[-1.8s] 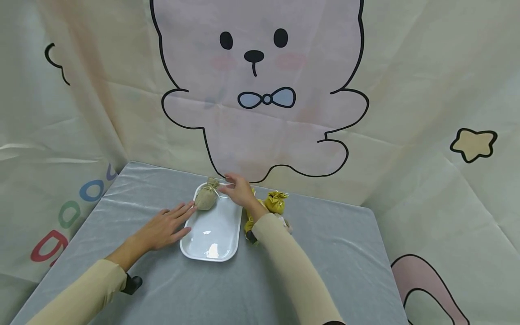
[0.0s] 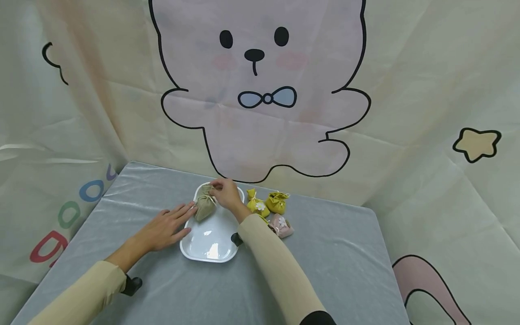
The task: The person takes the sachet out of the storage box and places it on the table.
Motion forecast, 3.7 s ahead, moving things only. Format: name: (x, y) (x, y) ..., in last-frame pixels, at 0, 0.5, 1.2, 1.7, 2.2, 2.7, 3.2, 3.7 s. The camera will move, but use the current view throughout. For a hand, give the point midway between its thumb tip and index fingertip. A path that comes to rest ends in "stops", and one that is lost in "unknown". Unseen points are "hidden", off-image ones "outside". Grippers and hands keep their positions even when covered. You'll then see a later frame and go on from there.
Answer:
beige drawstring sachet: (206, 205) (207, 205) (217, 201) (226, 207) (241, 223) (253, 239) (265, 249) (269, 254)
right hand: (212, 189) (211, 189) (220, 186) (231, 190) (246, 208) (259, 224) (272, 237) (277, 244)

